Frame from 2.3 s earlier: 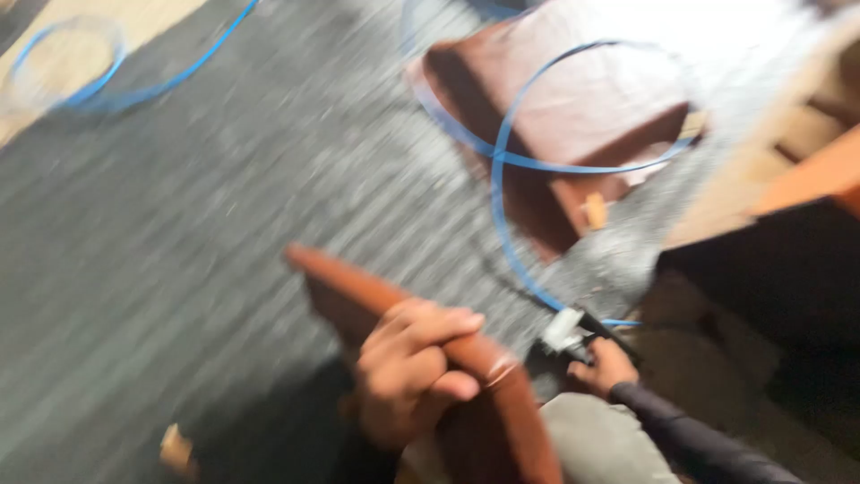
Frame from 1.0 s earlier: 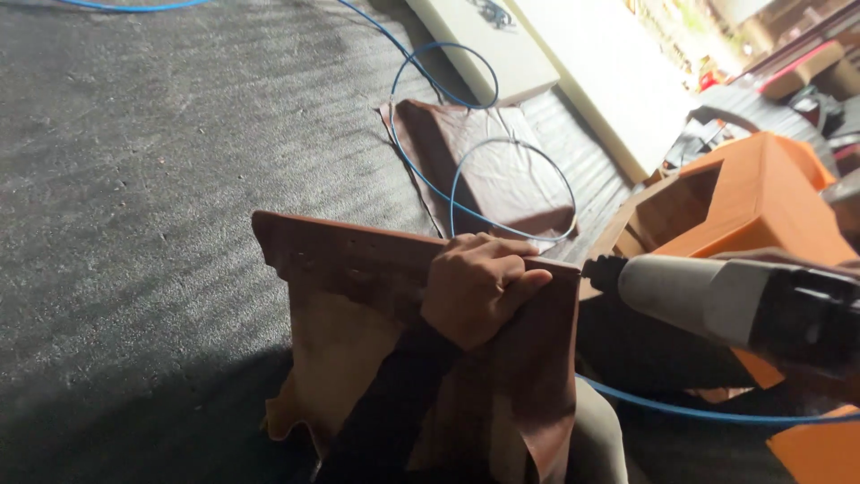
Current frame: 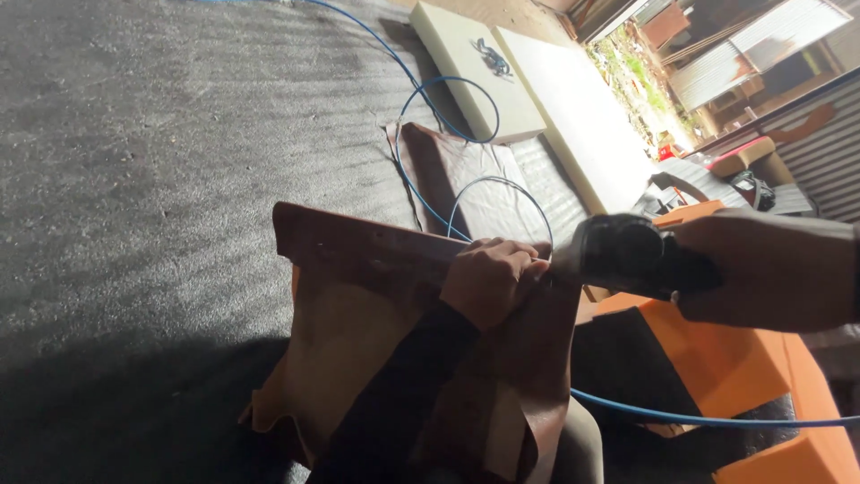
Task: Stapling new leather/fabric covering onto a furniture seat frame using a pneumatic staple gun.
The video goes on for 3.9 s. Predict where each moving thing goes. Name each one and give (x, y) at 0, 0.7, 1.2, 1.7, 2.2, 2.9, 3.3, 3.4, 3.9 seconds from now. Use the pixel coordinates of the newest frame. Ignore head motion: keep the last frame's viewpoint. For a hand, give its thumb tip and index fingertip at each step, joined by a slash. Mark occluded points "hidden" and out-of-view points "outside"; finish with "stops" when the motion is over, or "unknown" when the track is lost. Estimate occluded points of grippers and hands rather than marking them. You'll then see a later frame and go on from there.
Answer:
brown leather-covered seat panel: (419, 356) (431, 360) (459, 353) (510, 315) (519, 258) (570, 245) (573, 237) (584, 227) (555, 231)
pneumatic staple gun: (632, 258) (576, 275) (524, 345) (482, 374) (441, 404) stops
left hand: (543, 267)/(532, 266) (525, 261)/(521, 265) (480, 238)/(458, 255) (550, 394)/(489, 329) (514, 290)/(476, 233) (609, 316)/(624, 240) (611, 301)/(606, 224) (610, 281)/(644, 238) (581, 321)/(576, 232)
right hand: (679, 310)/(657, 295) (640, 314)/(624, 291) (535, 391)/(520, 362) (498, 369)/(459, 338) (566, 357)/(556, 234) (571, 341)/(564, 294) (566, 340)/(566, 288) (573, 343)/(569, 286) (564, 315)/(576, 298)

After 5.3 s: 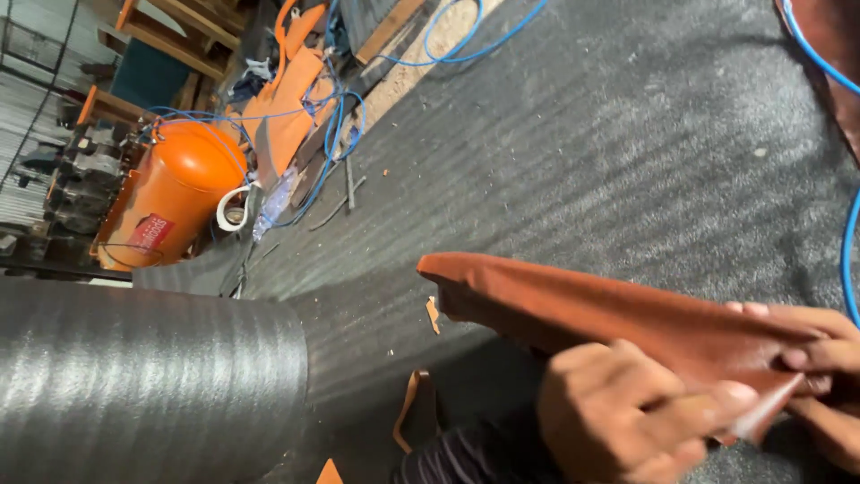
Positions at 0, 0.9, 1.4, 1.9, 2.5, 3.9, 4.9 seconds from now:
brown leather-covered seat panel: (618, 329) (659, 278) (656, 287) (653, 282) (642, 295) (579, 279) (585, 263)
left hand: (687, 417)/(726, 396) (749, 327)/(799, 288) (741, 390)/(790, 350) (759, 361)/(806, 342) (776, 394)/(802, 365) (700, 368)/(680, 376) (701, 359)/(693, 371)
right hand: (768, 395)/(791, 356) (753, 339)/(779, 248) (740, 327)/(780, 267) (744, 316)/(792, 261) (800, 356)/(782, 275) (714, 367)/(693, 351) (768, 461)/(808, 449)

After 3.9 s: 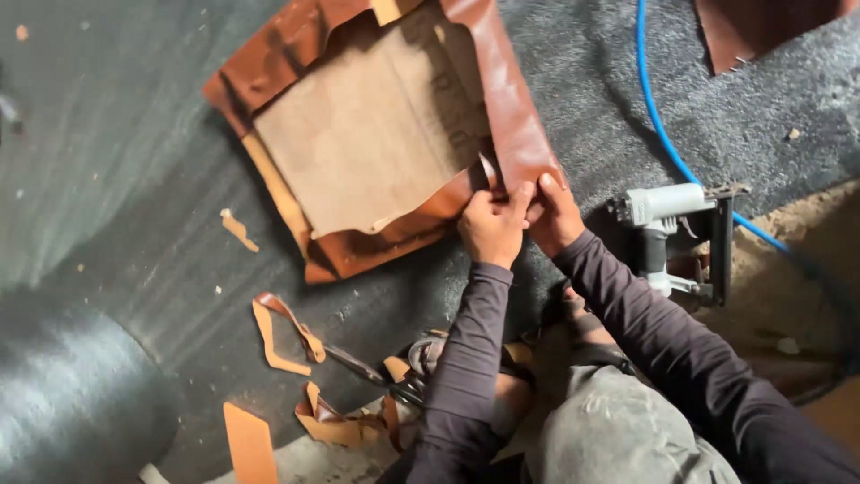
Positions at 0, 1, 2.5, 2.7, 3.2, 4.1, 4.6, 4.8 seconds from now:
brown leather-covered seat panel: (383, 128) (383, 99) (425, 89) (425, 84) (416, 83) (392, 149) (396, 157) (391, 153)
pneumatic staple gun: (676, 239) (676, 239) (676, 239) (676, 239) (676, 239) (653, 217) (609, 194) (601, 187)
left hand: (534, 191)/(517, 203) (533, 175)/(528, 187) (531, 171)/(523, 195) (538, 170)/(525, 192) (534, 175)/(516, 181) (537, 175)/(525, 191) (531, 181)/(530, 191) (533, 181)/(528, 188)
right hand: (547, 180)/(524, 166) (600, 251)/(629, 226) (534, 173)/(555, 146) (537, 172)/(563, 157) (544, 202)/(571, 210) (643, 252)/(652, 231) (647, 212)/(614, 169) (630, 208)/(609, 176)

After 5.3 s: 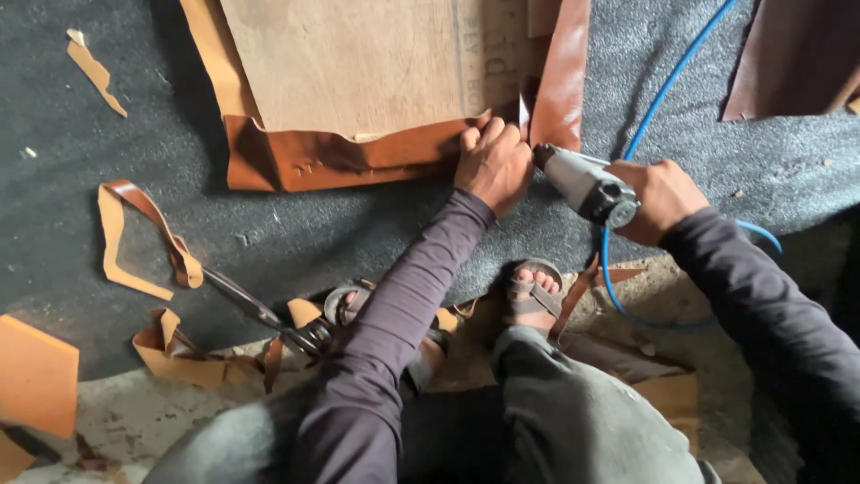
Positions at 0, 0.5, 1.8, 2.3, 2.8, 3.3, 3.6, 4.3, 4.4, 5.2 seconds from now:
brown leather-covered seat panel: (390, 54) outside (345, 63) outside (356, 105) (373, 131) (394, 158) (381, 107) (378, 97) (384, 117)
pneumatic staple gun: (591, 186) (679, 214) hidden hidden hidden (709, 232) stops
left hand: (528, 159)/(519, 166) (529, 150)/(575, 103) outside outside outside outside outside outside outside outside
right hand: (608, 216)/(603, 181) (655, 243)/(671, 229) (375, 273)/(419, 137) unknown

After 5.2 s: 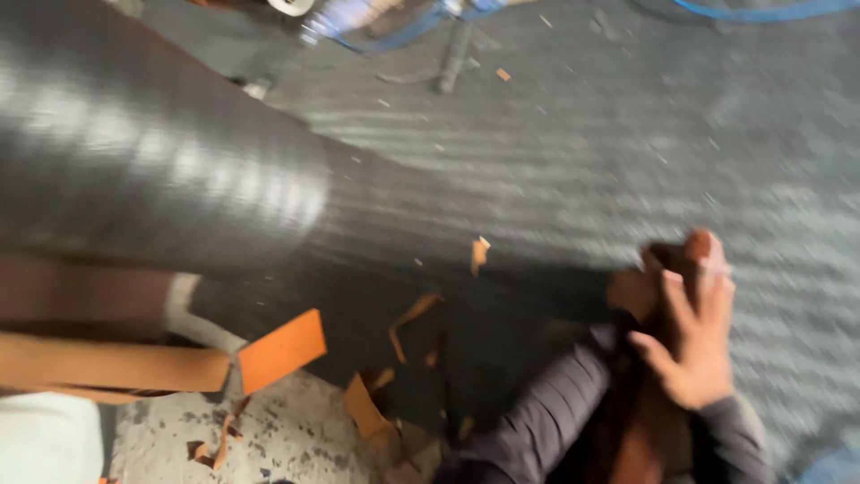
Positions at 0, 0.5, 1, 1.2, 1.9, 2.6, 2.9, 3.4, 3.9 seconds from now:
brown leather-covered seat panel: (672, 370) (617, 361) (696, 383) (691, 367) (738, 397) (739, 388) (728, 386) (717, 387) (703, 387)
left hand: (661, 263)/(655, 293) (618, 263)/(610, 262) (692, 251)/(688, 259) (702, 246)/(701, 261) (797, 289)/(788, 272) (842, 299)/(839, 276) outside outside outside
right hand: (636, 339)/(674, 272) (698, 337)/(705, 316) (727, 331)/(819, 275) (719, 302)/(815, 236) outside outside outside outside outside

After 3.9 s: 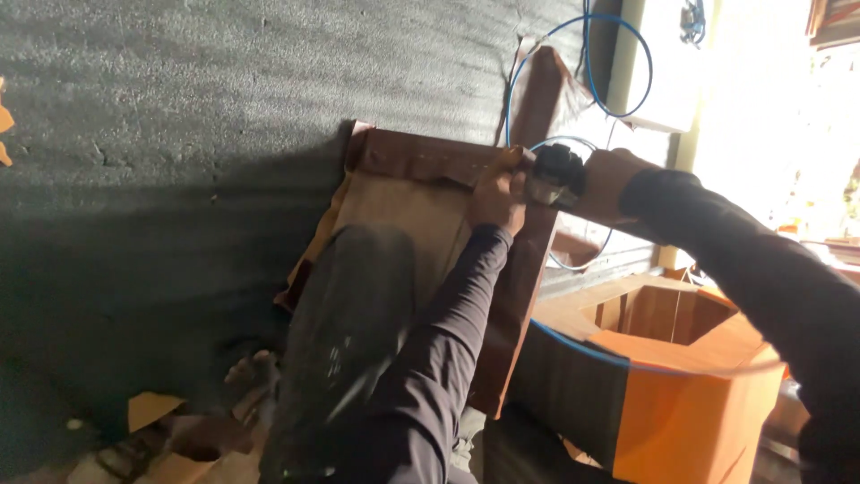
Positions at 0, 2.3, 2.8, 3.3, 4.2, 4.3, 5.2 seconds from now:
brown leather-covered seat panel: (423, 262) (436, 161) hidden hidden hidden hidden hidden
pneumatic staple gun: (558, 177) (489, 255) (482, 281) (472, 286) (472, 286) hidden hidden
left hand: (521, 171)/(521, 156) (394, 182)/(418, 76) unknown
right hand: (568, 204)/(594, 196) (459, 258)/(472, 256) (471, 288)/(480, 286) (587, 191)/(603, 197) (579, 187)/(590, 193) (588, 188)/(598, 193) (624, 247)/(633, 258)

